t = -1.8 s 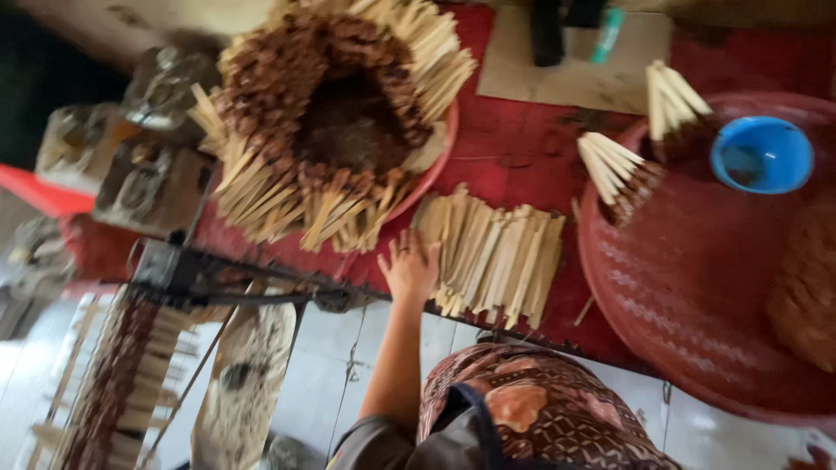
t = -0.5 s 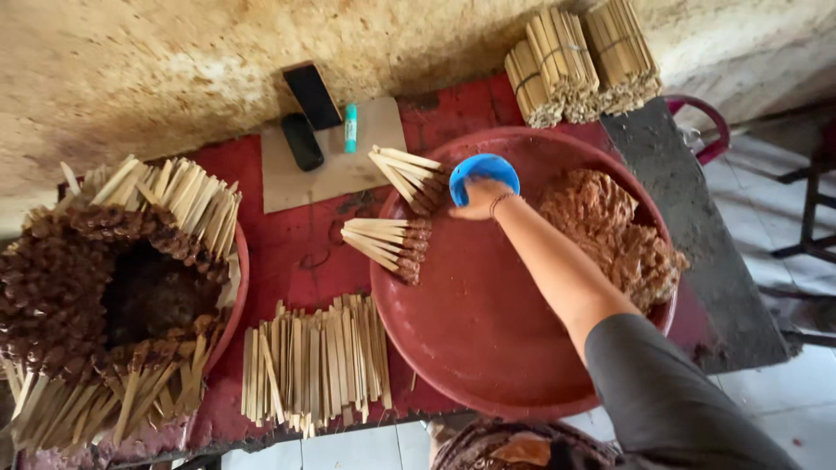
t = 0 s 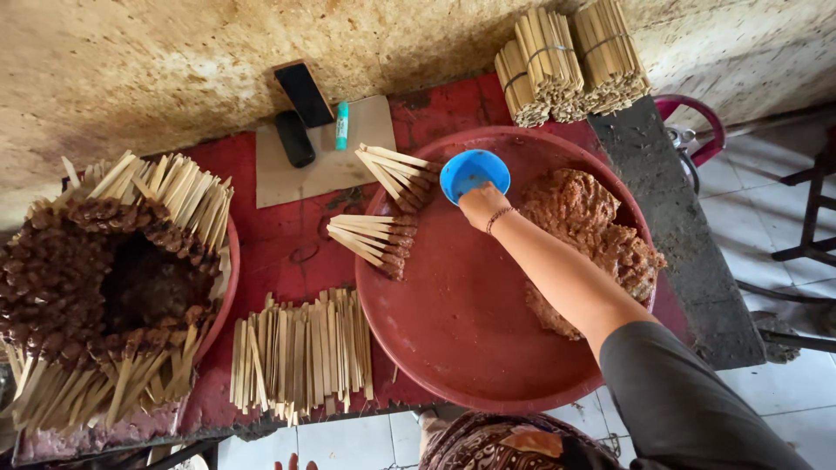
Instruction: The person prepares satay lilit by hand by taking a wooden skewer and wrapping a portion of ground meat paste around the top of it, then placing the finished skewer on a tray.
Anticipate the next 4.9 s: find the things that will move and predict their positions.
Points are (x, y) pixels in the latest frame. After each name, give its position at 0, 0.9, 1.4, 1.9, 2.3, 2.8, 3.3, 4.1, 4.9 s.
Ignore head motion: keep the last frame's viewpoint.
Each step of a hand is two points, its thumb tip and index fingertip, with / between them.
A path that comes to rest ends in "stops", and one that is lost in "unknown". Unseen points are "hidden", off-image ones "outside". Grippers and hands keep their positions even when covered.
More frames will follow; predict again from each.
flat wooden satay skewer: hidden hidden hidden hidden hidden hidden (287, 375) (496, 346) (509, 322)
right hand: (466, 216)/(474, 214) (584, 240)/(590, 255) (622, 277)/(618, 266) (602, 293)/(600, 296) (605, 288)/(601, 283) (613, 253)/(610, 241) (575, 272)/(570, 271) (532, 273)/(513, 290) (572, 281)/(509, 270)

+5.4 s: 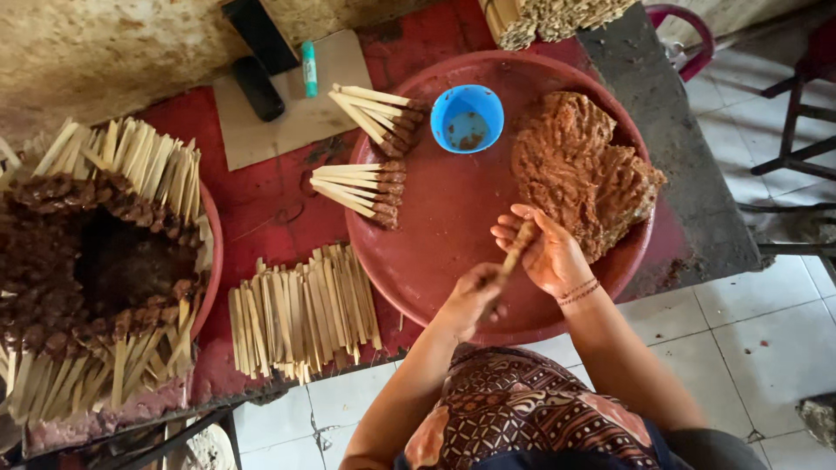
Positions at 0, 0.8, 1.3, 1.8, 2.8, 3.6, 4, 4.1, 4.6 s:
flat wooden satay skewer: (515, 255) (502, 254) (507, 243) (387, 275) (353, 251) stops
flat wooden satay skewer: hidden hidden hidden hidden hidden (311, 337) (433, 287) (451, 284) (515, 248)
left hand: (502, 282)/(506, 274) (497, 276)/(501, 273) (503, 265)/(496, 257) (383, 285)/(393, 267) (326, 312)/(314, 306) (304, 345)/(318, 340) (427, 306)/(437, 290) (451, 303)/(454, 291) (514, 261)/(516, 258)
right hand: (538, 212)/(516, 210) (527, 203)/(504, 205) (516, 191)/(508, 206) (526, 154)/(528, 148) (553, 190)/(545, 179) (557, 197)/(556, 205) (546, 195)/(539, 201) (518, 218)/(507, 217) (525, 202)/(514, 192)

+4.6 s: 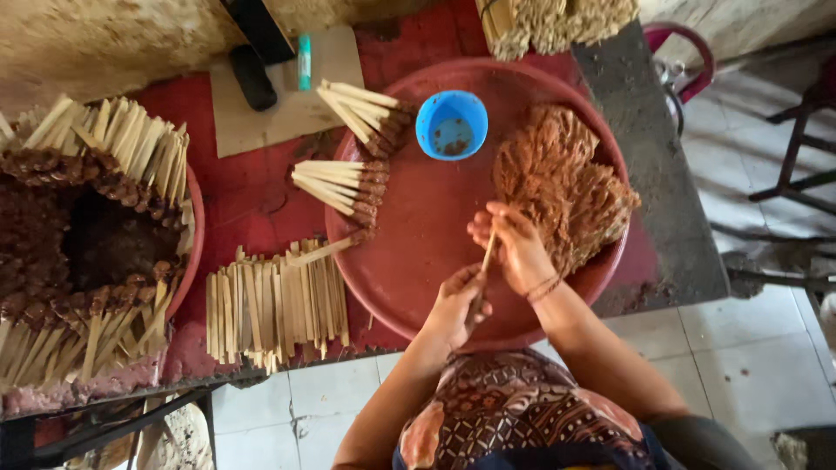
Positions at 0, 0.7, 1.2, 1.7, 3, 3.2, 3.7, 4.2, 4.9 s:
flat wooden satay skewer: (486, 261) (505, 259) (468, 278) (393, 265) (329, 260) stops
flat wooden satay skewer: hidden hidden hidden hidden hidden (241, 306) (414, 283) (482, 314) (453, 254)
left hand: (482, 275)/(486, 272) (497, 284)/(502, 267) (458, 280)/(467, 284) (380, 286)/(381, 276) (291, 309)/(297, 307) (252, 319)/(261, 318) (414, 287)/(420, 298) (448, 300)/(447, 287) (452, 265)/(465, 262)
right hand: (497, 218)/(489, 207) (534, 196)/(507, 215) (501, 202)/(480, 231) (495, 216)/(504, 200) (539, 197)/(537, 192) (530, 217)/(522, 223) (500, 243)/(489, 225) (541, 228)/(502, 223) (518, 249)/(510, 236)

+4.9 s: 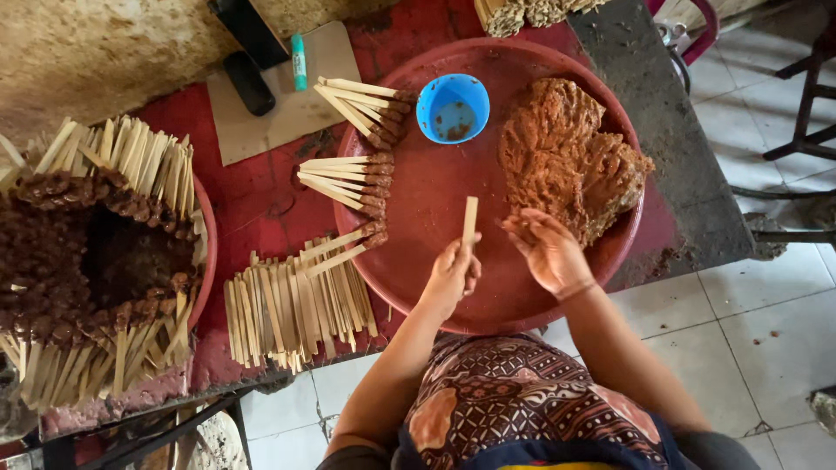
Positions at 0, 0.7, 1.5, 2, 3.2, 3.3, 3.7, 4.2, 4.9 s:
flat wooden satay skewer: (468, 235) (500, 251) (497, 250) (385, 275) (352, 266) stops
flat wooden satay skewer: hidden hidden hidden hidden (289, 322) (290, 324) (392, 285) (490, 262) (509, 257)
left hand: (468, 246)/(480, 242) (495, 271)/(496, 260) (482, 262)/(484, 255) (384, 286)/(379, 279) (310, 323)/(314, 322) (304, 335)/(312, 330) (395, 297)/(397, 288) (483, 277)/(490, 269) (505, 266)/(513, 266)
right hand: (533, 223)/(524, 211) (529, 207)/(504, 201) (522, 195)/(504, 205) (503, 166)/(508, 166) (547, 175)/(546, 170) (541, 195)/(544, 195) (493, 221)/(485, 213) (521, 200)/(496, 215) (541, 170)/(520, 203)

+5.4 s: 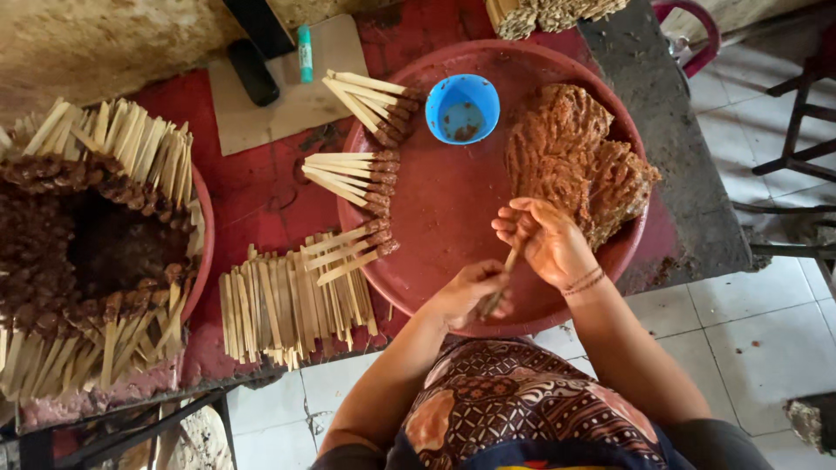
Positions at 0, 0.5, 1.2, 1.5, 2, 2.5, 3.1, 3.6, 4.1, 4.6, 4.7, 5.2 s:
flat wooden satay skewer: (347, 251) (347, 251) (347, 251) (329, 250) (339, 244) stops
flat wooden satay skewer: (357, 262) (357, 262) (357, 262) (336, 262) (348, 252) stops
flat wooden satay skewer: (507, 268) (507, 247) (370, 281) (340, 269) (352, 260) stops
flat wooden satay skewer: hidden hidden hidden hidden hidden hidden (247, 322) (480, 276) (496, 267) (513, 259) (515, 249) (510, 264)
left hand: (512, 277)/(515, 274) (498, 266)/(501, 263) (373, 293)/(375, 287) (285, 257)/(300, 264) (346, 301)/(347, 281) (341, 292)/(341, 289) (271, 324)/(271, 328) (470, 298)/(473, 292) (492, 276)/(498, 272) (487, 283)/(507, 271) (494, 283)/(504, 268) (502, 275)/(504, 289)
right hand: (533, 200)/(515, 208) (537, 196)/(519, 212) (509, 178)/(511, 175) (503, 203)/(498, 196) (540, 206)/(546, 215) (510, 223)/(508, 227) (532, 223)/(529, 219) (496, 233)/(486, 221) (519, 226)/(504, 208) (563, 206)/(507, 203) (553, 195)/(517, 204) (545, 194)/(528, 221)

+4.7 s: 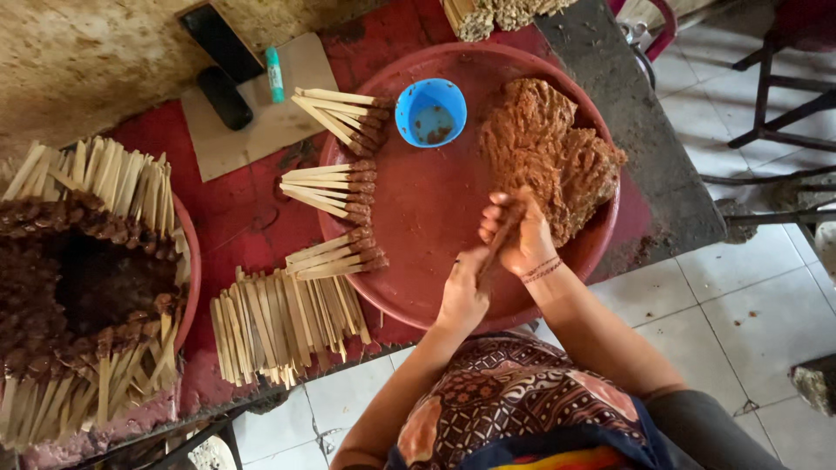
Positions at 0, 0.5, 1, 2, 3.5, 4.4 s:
flat wooden satay skewer: (498, 243) (494, 258) (400, 264) (349, 289) stops
flat wooden satay skewer: hidden hidden hidden hidden (462, 257) (488, 233)
left hand: (482, 278)/(490, 263) (489, 271)/(493, 283) (399, 285)/(395, 270) (278, 340)/(279, 342) (456, 281)/(460, 272) (473, 257)/(474, 249)
right hand: (529, 187)/(495, 199) (521, 186)/(506, 214) (486, 163)/(487, 158) (525, 212)/(521, 205) (486, 209)/(478, 205) (538, 184)/(479, 191)

